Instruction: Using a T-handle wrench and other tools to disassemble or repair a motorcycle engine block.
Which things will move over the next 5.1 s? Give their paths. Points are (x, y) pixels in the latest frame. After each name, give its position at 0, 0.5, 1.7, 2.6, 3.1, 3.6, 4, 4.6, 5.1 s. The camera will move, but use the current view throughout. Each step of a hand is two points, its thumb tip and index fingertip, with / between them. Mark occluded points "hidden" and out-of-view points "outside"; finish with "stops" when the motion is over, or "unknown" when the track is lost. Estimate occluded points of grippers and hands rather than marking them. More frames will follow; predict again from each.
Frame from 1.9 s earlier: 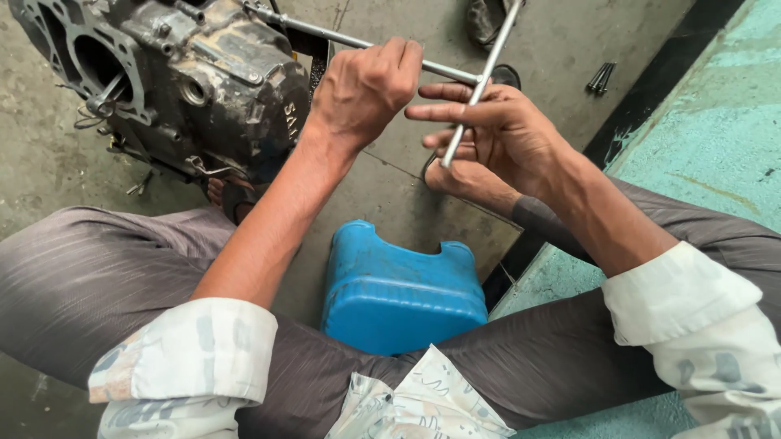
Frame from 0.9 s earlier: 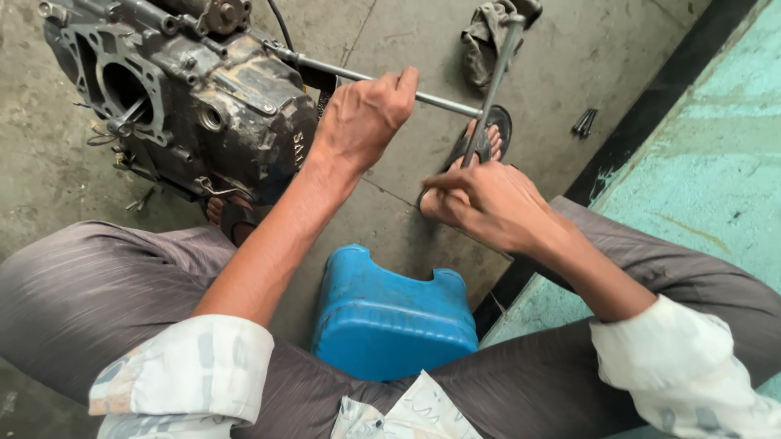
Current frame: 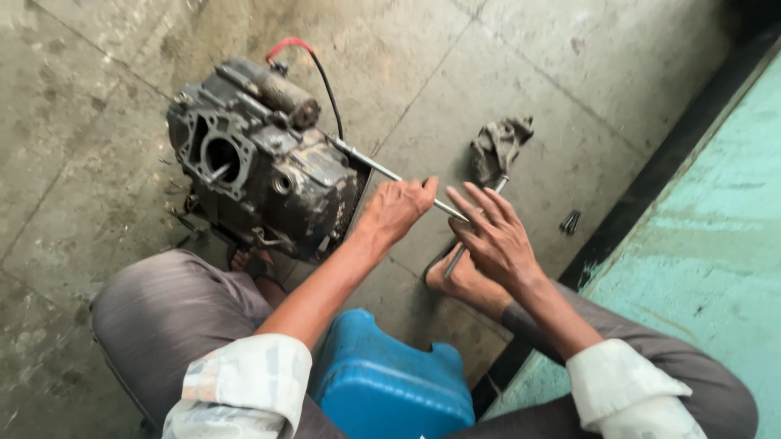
steel T-handle socket wrench: (417, 191) (424, 194) (420, 199) (420, 181) (294, 106) (228, 111) (255, 103) (285, 97) (293, 104)
left hand: (415, 193)/(419, 189) (418, 189)/(423, 187) (411, 192)/(412, 192) (408, 179)/(407, 184) (271, 130)/(269, 117) (193, 127)/(185, 104) (232, 128)/(222, 98) (257, 122)/(250, 93) (264, 124)/(259, 97)
right hand: (472, 228)/(465, 208) (487, 226)/(470, 187) (463, 240)/(462, 242) (492, 260)/(480, 249) (411, 159)/(409, 158) (387, 117)/(386, 116) (394, 115)/(401, 108) (391, 122)/(397, 115) (390, 121)/(392, 120)

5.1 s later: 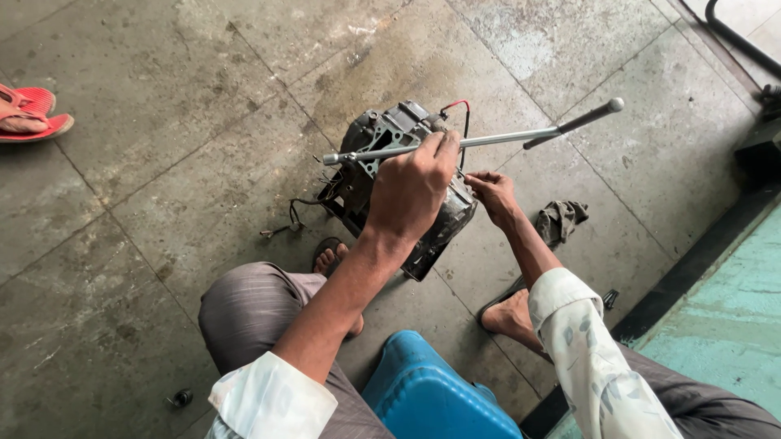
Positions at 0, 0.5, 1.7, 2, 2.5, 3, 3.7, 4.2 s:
steel T-handle socket wrench: (473, 143) (478, 148) (452, 148) (432, 188) (431, 190) (480, 171) (515, 203) (508, 202)
long dark engine bolt: (461, 174) (463, 178) (619, 295) (608, 294) (590, 292) hidden hidden hidden
left hand: (442, 151)/(449, 130) (446, 155)/(452, 142) (417, 159)/(418, 151) (389, 192)/(381, 182) (389, 192)/(387, 184) (457, 173)/(462, 160) (508, 264)/(517, 255) (498, 266)/(498, 262)
right hand: (467, 178)/(467, 178) (466, 176)/(465, 175) (620, 299)/(622, 297) (608, 293)/(613, 294) (591, 295)/(598, 295) (602, 219)/(614, 210) (559, 216)/(542, 223) (544, 217)/(525, 222)

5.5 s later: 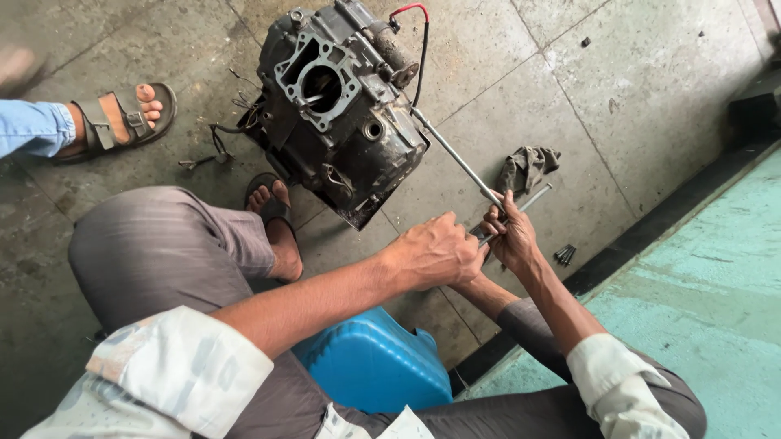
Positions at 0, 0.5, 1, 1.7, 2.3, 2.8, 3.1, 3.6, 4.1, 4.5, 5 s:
steel T-handle socket wrench: (467, 168) (462, 170) (459, 171) (456, 172) (457, 164) (454, 166) (464, 182) (448, 189) (449, 181) (446, 183) (452, 201)
left hand: (464, 257)/(460, 252) (464, 259)/(458, 257) (458, 247)/(447, 256) (460, 247)/(446, 256) (456, 246)/(442, 258) (459, 257)/(450, 262) (483, 255)/(481, 234) (474, 238)/(479, 203) (465, 241)/(474, 183) (446, 228)/(459, 174) (420, 226)/(460, 185)
right hand: (512, 191)/(488, 191) (505, 194)/(479, 195) (499, 198)/(478, 200) (495, 201)/(475, 206) (496, 191)/(475, 198) (484, 203)/(480, 196) (514, 221)/(499, 193) (484, 228)/(488, 193) (519, 247)/(505, 226) (514, 226)/(499, 205) (518, 230)/(509, 216)

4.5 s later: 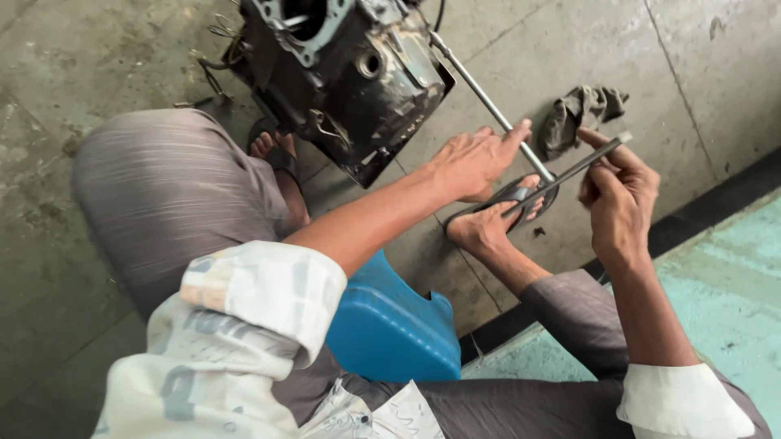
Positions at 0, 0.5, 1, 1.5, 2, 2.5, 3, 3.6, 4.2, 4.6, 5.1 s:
steel T-handle socket wrench: (506, 127) (512, 148) (525, 150) (547, 145) (544, 153) (535, 129) (539, 147) (540, 151) (532, 151) (533, 148) (527, 145)
left hand: (504, 179)/(521, 117) (474, 177)/(523, 130) (484, 172)/(528, 137) (497, 154)/(539, 131) (496, 152)/(532, 131) (479, 166)/(521, 135) (486, 165)/(529, 142) (486, 159)/(523, 132) (482, 158)/(522, 127) (485, 160)/(525, 129) (496, 165)/(525, 146)
right hand: (588, 174)/(571, 150) (592, 179)/(581, 164) (574, 204)/(568, 192) (567, 214)/(581, 213) (577, 217)/(582, 211) (574, 207)/(567, 163) (585, 215)/(570, 182) (574, 234)/(559, 183) (558, 248)/(547, 208) (569, 228)/(571, 199) (559, 235)/(580, 179)

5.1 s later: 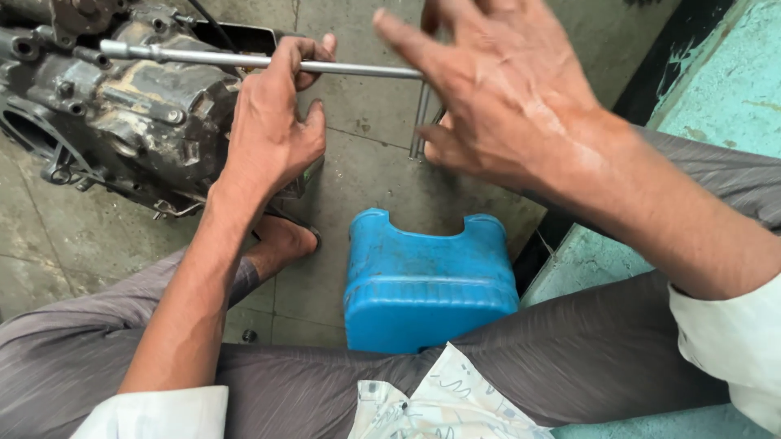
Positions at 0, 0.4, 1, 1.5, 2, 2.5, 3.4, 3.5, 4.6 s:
steel T-handle socket wrench: (299, 65) (337, 70) (341, 59) (348, 58) (347, 57) (340, 56) (342, 54) (341, 54) (334, 74)
left hand: (317, 100)/(318, 52) (337, 107)/(333, 65) (336, 100)/(342, 46) (336, 99)/(341, 46) (332, 96)/(338, 43) (332, 97)/(336, 45) (333, 96)/(336, 43) (334, 96)/(336, 42) (342, 116)/(359, 68)
right hand: (433, 135)/(400, 37) (402, 117)/(381, 62) (398, 79)/(389, 65) (399, 77)/(383, 79) (397, 68)/(374, 83) (391, 61)/(371, 83) (393, 51)/(373, 78) (394, 50)/(374, 77) (414, 88)/(384, 31)

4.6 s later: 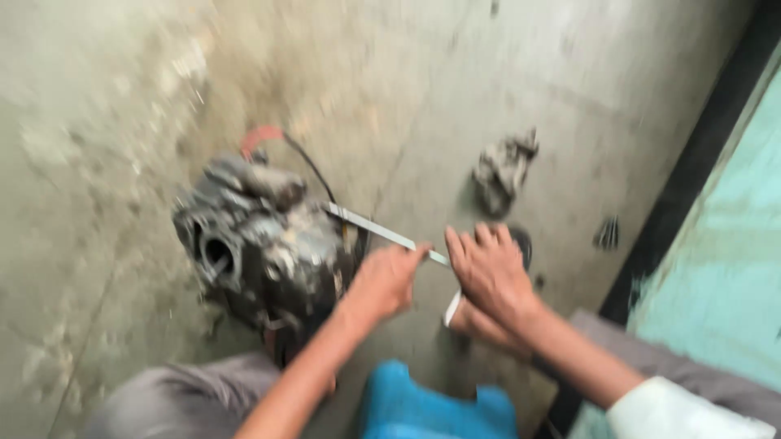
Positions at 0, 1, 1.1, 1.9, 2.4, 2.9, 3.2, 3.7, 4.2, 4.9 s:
steel T-handle socket wrench: (409, 244) (415, 238) (413, 240) (424, 244) (419, 242) (407, 249) (412, 228) (226, 210) (192, 227) (212, 192)
left hand: (405, 269)/(425, 244) (400, 268)/(415, 230) (398, 269)/(410, 228) (403, 275)/(408, 238) (398, 273)/(397, 240) (394, 267)/(394, 245) (399, 242)/(400, 232) (237, 211)/(238, 221) (197, 225)/(194, 224) (220, 195)/(210, 182)
right hand: (458, 263)/(447, 229) (476, 247)/(446, 233) (464, 293)/(433, 286) (500, 250)/(490, 228) (498, 246)/(493, 227) (495, 275)/(475, 263) (502, 277)/(501, 278) (385, 191)/(388, 176) (387, 182)/(388, 180) (365, 168)/(373, 160)

